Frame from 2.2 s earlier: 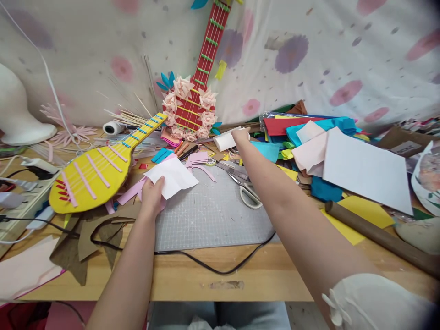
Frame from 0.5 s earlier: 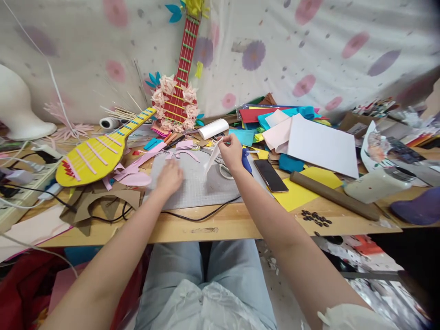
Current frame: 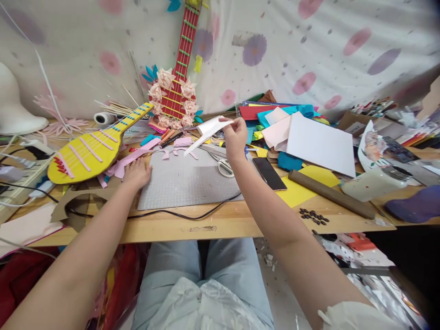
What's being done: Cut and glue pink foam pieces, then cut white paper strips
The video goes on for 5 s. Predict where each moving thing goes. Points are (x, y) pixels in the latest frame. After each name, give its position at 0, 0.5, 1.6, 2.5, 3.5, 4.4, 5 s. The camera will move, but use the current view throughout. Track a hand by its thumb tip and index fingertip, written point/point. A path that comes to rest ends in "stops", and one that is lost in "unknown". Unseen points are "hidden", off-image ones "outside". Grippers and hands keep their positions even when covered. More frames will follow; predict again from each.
white paper sheet: (206, 135) (195, 168) (188, 173) (189, 170) (196, 179) (187, 157) (196, 163)
left hand: (154, 165)/(149, 159) (166, 166)/(163, 157) (163, 181)/(174, 174) (176, 178)/(175, 180) (190, 170)/(188, 162) (167, 158)/(163, 144) (174, 174)/(186, 157)
right hand: (221, 127)/(218, 127) (210, 179)/(214, 177) (210, 170)/(207, 170) (207, 182)/(204, 177) (214, 172)/(206, 179) (193, 155)/(193, 153) (203, 178)/(200, 180)

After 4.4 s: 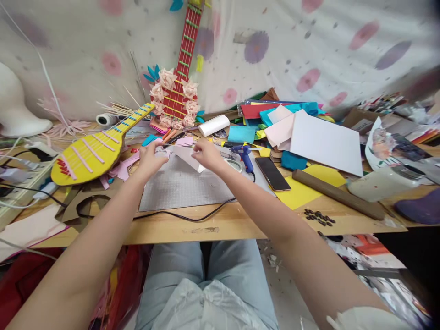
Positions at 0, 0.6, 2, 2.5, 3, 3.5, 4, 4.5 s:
white paper sheet: (188, 158) (197, 163) (191, 170) stops
left hand: (168, 158)/(164, 144) (175, 174)/(187, 157) (176, 177)/(173, 165) (176, 178)/(172, 166) (177, 178)/(171, 166) (178, 179)/(174, 167) (177, 180)/(175, 167) (177, 180)/(175, 173)
right hand: (194, 155)/(194, 153) (204, 178)/(202, 181) (207, 174)/(209, 167) (207, 176)/(209, 168) (209, 176)/(210, 168) stops

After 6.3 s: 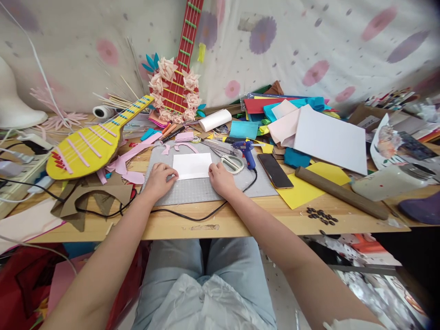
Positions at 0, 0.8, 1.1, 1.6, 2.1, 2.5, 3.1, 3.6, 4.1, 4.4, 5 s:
left hand: (176, 177)/(178, 177) (191, 178)/(181, 177) (189, 178)/(180, 178) (179, 178)/(176, 176) (166, 166)/(170, 161) (201, 176)/(205, 172) (188, 175)/(186, 174) (186, 176)/(186, 171) (186, 175)/(185, 170) (186, 175)/(185, 170) (186, 175)/(196, 175)
right hand: (210, 172)/(210, 171) (201, 176)/(209, 170) (200, 173)/(210, 169) (208, 171)/(211, 170) (211, 169)/(211, 170) (215, 168)/(213, 165) (210, 173)/(210, 168) stops

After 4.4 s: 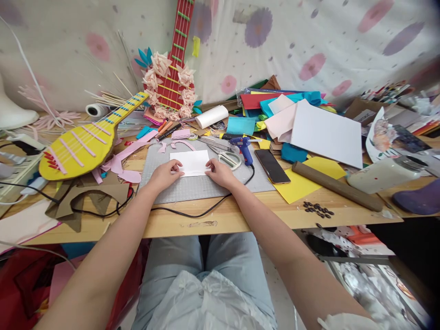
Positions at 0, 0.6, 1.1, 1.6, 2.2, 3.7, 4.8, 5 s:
left hand: (183, 173)/(182, 168) (183, 173)/(193, 173) (197, 184)/(202, 173) (200, 187)/(203, 175) (200, 186)/(204, 175) (178, 185)/(184, 177) (190, 179)/(187, 148) (190, 178)/(184, 153)
right hand: (207, 173)/(206, 167) (207, 173)/(207, 165) (207, 173)/(204, 171) (204, 170)/(205, 163) (207, 171)/(207, 162) (206, 170)/(205, 163) (221, 159)/(218, 155) (218, 162)/(217, 157)

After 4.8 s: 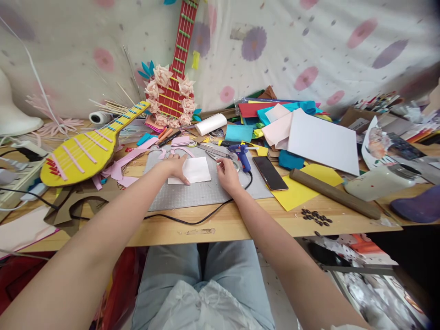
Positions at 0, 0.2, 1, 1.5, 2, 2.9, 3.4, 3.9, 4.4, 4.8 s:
white paper sheet: (192, 171) (192, 170) (192, 159) (162, 156) (148, 155) stops
white-handled scissors: (223, 159) (223, 159) (221, 163) (216, 162) (175, 172) (174, 179) (173, 176) (168, 175) (168, 174) (167, 171)
left hand: (189, 185)/(187, 155) (189, 185)/(184, 160) (194, 169)/(191, 162) (168, 161)/(166, 157) (152, 159)/(149, 154) (151, 158)/(150, 152) (151, 159)/(149, 154) (152, 159)/(152, 153) (154, 158)/(154, 155) (150, 156)/(153, 153)
right hand: (219, 166)/(217, 162) (216, 168)/(216, 164) (225, 165)/(224, 160) (223, 167)/(224, 165) (188, 172)/(189, 182) (184, 174)/(187, 195) (183, 170)/(181, 192) (179, 167)/(175, 190) stops

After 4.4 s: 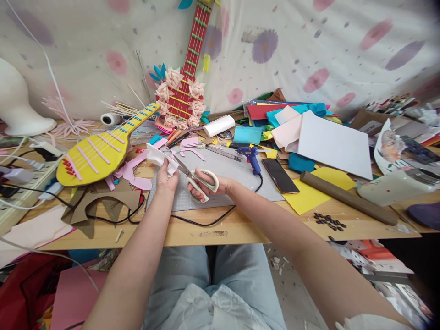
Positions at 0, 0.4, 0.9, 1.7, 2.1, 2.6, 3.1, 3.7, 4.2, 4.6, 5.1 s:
white paper sheet: (162, 159) (159, 158) (163, 156) (163, 159) (165, 159) (167, 159) (166, 160) (172, 161) (175, 162) (176, 163) (173, 161)
white-handled scissors: (192, 177) (191, 176) (197, 178) (199, 177) (200, 178) (200, 177) (202, 177) (202, 175) (205, 173) (206, 172) (207, 177)
left hand: (166, 159)/(166, 156) (162, 157)/(165, 155) (173, 159)/(171, 156) (172, 160)/(170, 157) (173, 161)/(171, 158) (176, 161)/(175, 157) (176, 162)/(175, 158) (182, 163)/(180, 158) (185, 164)/(182, 159) (185, 164)/(183, 159) (182, 161)/(180, 157)
right hand: (194, 168)/(190, 191) (192, 167)/(190, 189) (199, 170)/(194, 192) (198, 170)/(198, 188) (199, 173)/(200, 189) (201, 169)/(197, 191) (202, 169)/(199, 191) (203, 167)/(200, 189) (204, 167)/(204, 184) (206, 168)/(206, 183) (208, 170)/(206, 189)

